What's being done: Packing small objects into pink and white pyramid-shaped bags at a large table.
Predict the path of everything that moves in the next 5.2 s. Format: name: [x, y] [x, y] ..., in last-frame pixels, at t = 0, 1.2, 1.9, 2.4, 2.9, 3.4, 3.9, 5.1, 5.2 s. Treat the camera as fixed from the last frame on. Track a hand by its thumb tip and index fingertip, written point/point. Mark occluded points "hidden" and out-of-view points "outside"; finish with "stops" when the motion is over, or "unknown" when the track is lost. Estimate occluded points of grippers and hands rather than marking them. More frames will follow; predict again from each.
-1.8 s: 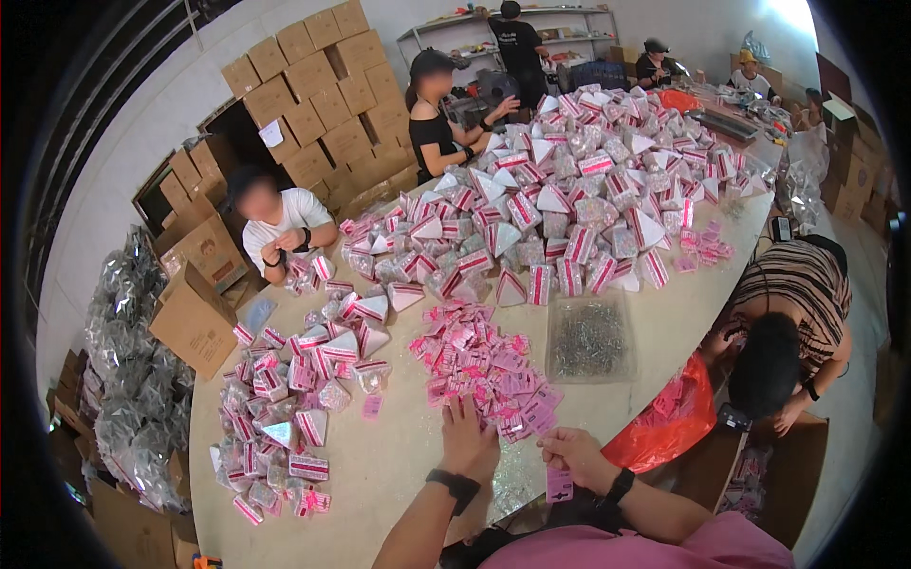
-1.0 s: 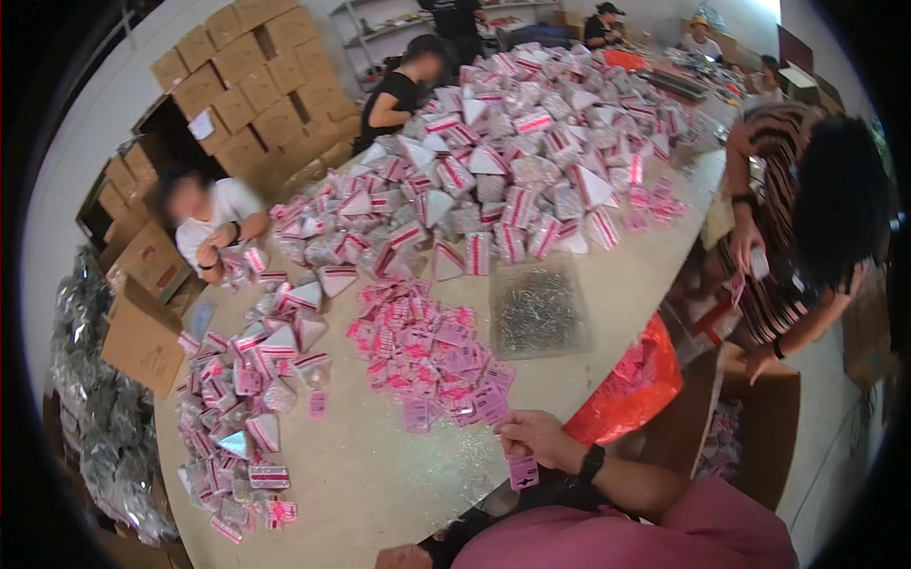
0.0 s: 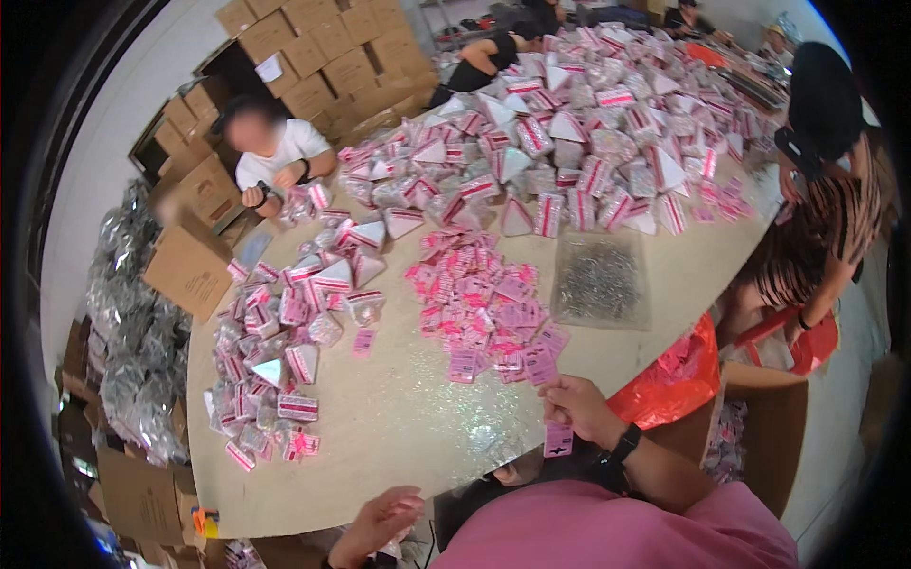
pink tag card: [558, 440] [559, 437] [518, 427] [515, 471] [540, 413] [605, 361] [569, 403] hidden hidden
left hand: [415, 518]/[416, 494] [204, 444]/[209, 396] [562, 479]/[561, 476] [441, 472]/[437, 465] [398, 547]/[390, 542] [476, 488]/[483, 478] [446, 270]/[433, 244] [467, 210]/[456, 199] [423, 208]/[411, 198]
right hand: [549, 393]/[542, 394] [556, 385]/[548, 387] [549, 293]/[503, 296] [475, 444]/[465, 443] [519, 362]/[510, 360] [606, 291]/[595, 294] [560, 364]/[552, 367] [565, 365]/[555, 376] [565, 366]/[555, 376]

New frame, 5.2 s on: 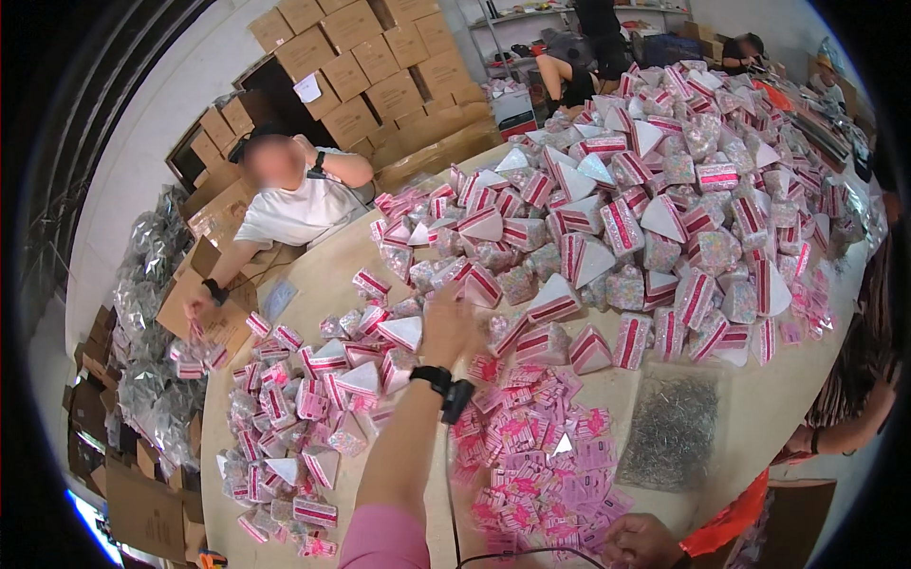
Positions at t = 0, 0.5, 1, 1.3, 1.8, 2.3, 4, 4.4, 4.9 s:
bunch of pink and white wedge packets: [359, 367] [303, 379] [309, 368] [306, 368] [305, 375] [315, 376] [268, 420] [272, 392] [278, 392]
left hand: [473, 308]/[458, 291] [372, 362]/[366, 343] [392, 334]/[391, 319] [374, 348]/[367, 332] [368, 356]/[363, 354] [425, 312]/[414, 282] [315, 447]/[269, 445] [307, 417]/[270, 411] [369, 420]/[349, 387]
right hand: [617, 534]/[604, 542] [617, 536]/[611, 540] [623, 532]/[613, 539] [623, 531]/[614, 534] [621, 529]/[613, 533] [621, 531]/[614, 537] [628, 522]/[632, 520] [625, 519]/[624, 524] [639, 509]/[634, 517]

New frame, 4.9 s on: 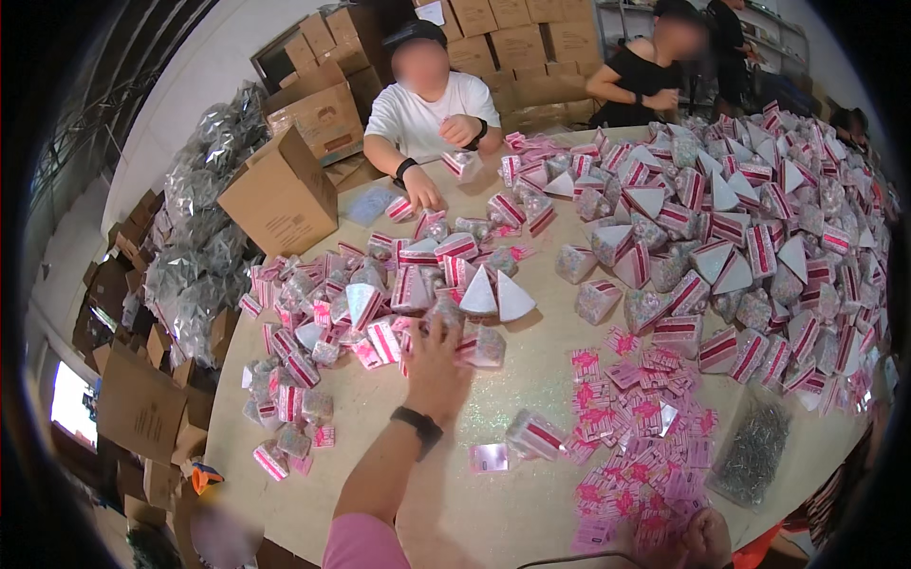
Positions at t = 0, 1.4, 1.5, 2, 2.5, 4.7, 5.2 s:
wrapped pink-striped wedge packet: hidden hidden hidden hidden hidden [594, 558] outside
wrapped pink-striped wedge packet: [512, 297] [512, 297] [507, 291] [445, 276] [453, 277] hidden hidden
left hand: [469, 366]/[457, 324] [489, 318]/[498, 295] [548, 318]/[551, 293] [491, 302]/[488, 281] [585, 269]/[566, 240] [575, 558]/[582, 549] outside/[589, 555]
right hand: [705, 518]/[695, 526] [707, 525]/[691, 531] [703, 525]/[689, 530] [705, 530]/[689, 537] [704, 531]/[691, 532] [647, 552]/[635, 550] outside

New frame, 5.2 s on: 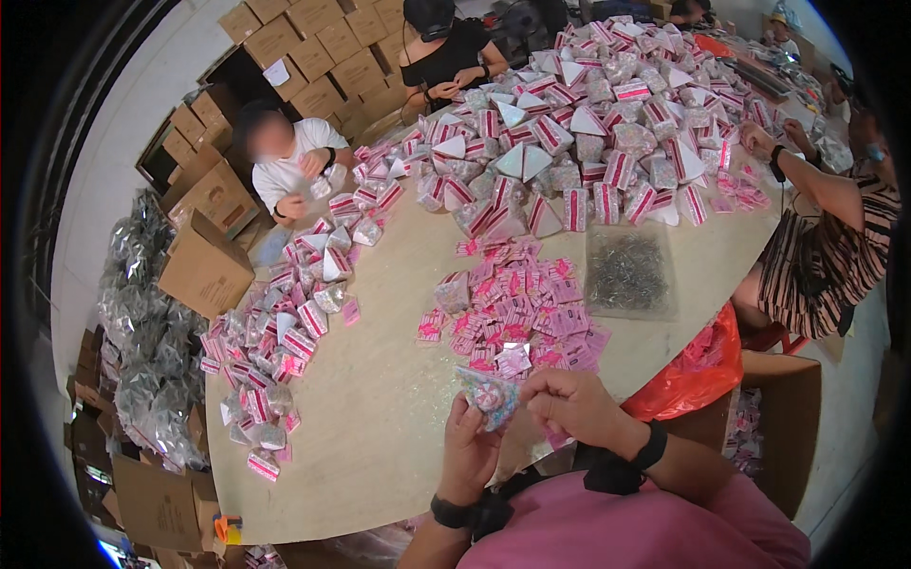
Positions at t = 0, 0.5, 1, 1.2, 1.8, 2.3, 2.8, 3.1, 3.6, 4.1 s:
wrapped pink-striped wedge packet: [487, 394] [486, 393] [486, 396] [484, 396] [487, 396] [487, 395] [485, 394] [485, 393] [483, 395] [300, 359]
left hand: [478, 407]/[481, 384] [484, 412]/[473, 385] [497, 414]/[472, 384] [502, 418]/[465, 384] [504, 416]/[470, 385] [507, 413]/[469, 382] [504, 412]/[467, 382] [505, 411]/[466, 382] [506, 414]/[467, 386] [349, 355]/[316, 340]
right hand: [532, 401]/[524, 400] [528, 412]/[519, 403] [530, 412]/[524, 406] [531, 409]/[534, 411] [536, 410]/[527, 408] [532, 404]/[527, 403] [532, 400]/[525, 401] [531, 398]/[527, 403] [514, 405]/[519, 398] [554, 378]/[554, 366]

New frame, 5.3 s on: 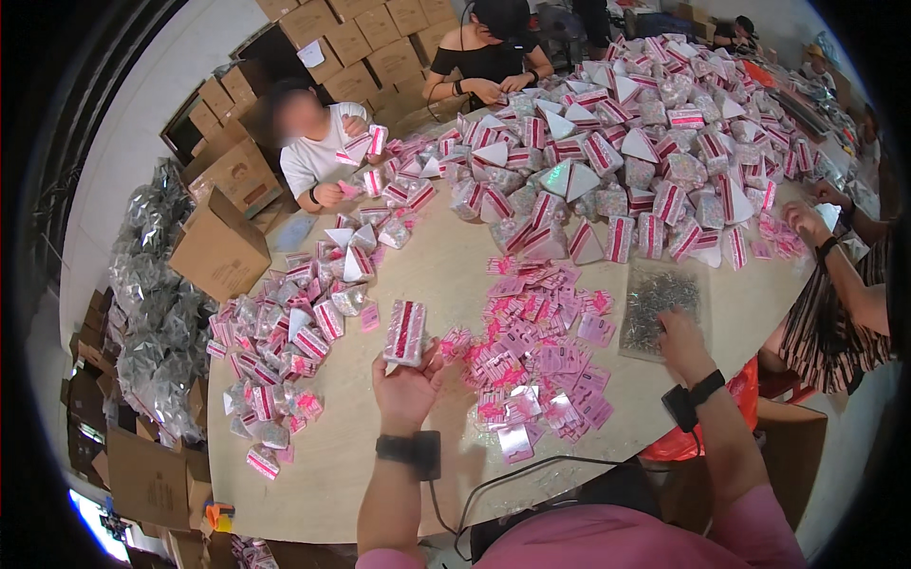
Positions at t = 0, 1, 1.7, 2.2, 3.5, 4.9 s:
wrapped pink-striped wedge packet: [406, 333] [460, 429] [473, 446] [470, 459] [475, 458] [511, 413]
pink tag card: hidden hidden [590, 333] [564, 349] [546, 353] [557, 388]
left hand: [383, 353]/[422, 338] [438, 418]/[474, 402] [444, 427]/[486, 419] [445, 435]/[484, 432] [448, 447]/[479, 436] [500, 423]/[483, 390]
right hand: [666, 335]/[664, 326] [681, 303]/[677, 301] [584, 358]/[585, 355] [562, 350]/[563, 350] [545, 342]/[546, 338] [549, 393]/[552, 392]

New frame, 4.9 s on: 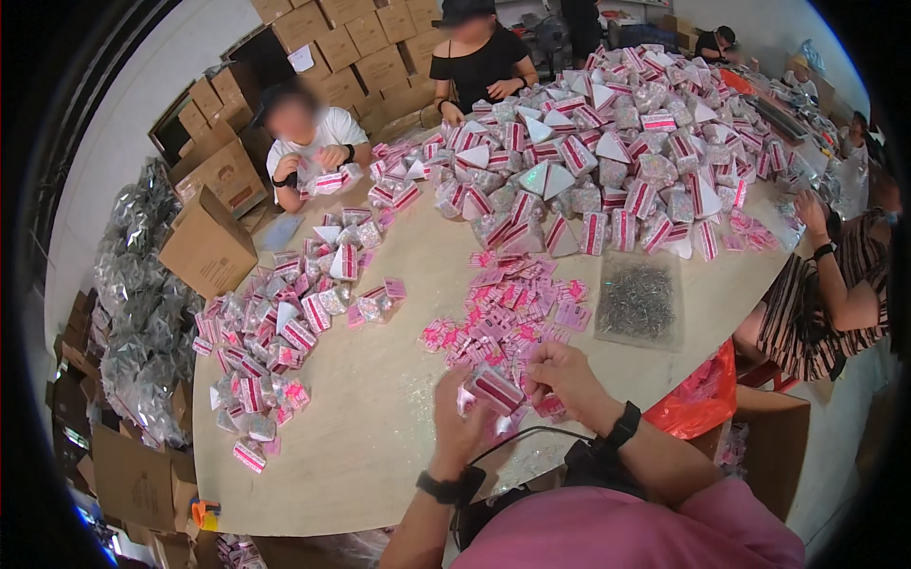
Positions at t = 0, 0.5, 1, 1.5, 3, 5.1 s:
wrapped pink-striped wedge packet: [492, 391] [495, 390] [495, 390] [495, 390] [484, 397] [419, 407]
pink tag card: [535, 364] [556, 437] hidden hidden [501, 429] hidden
left hand: [483, 402]/[465, 369] [528, 436]/[526, 401] [519, 439]/[518, 446] [508, 440]/[508, 453] [481, 420]/[461, 387] [427, 419]/[395, 398]
right hand: [528, 368]/[530, 368] [527, 419]/[528, 419] [527, 444]/[525, 436] [536, 458]/[532, 447] [516, 422]/[508, 408] [524, 395]/[523, 387]

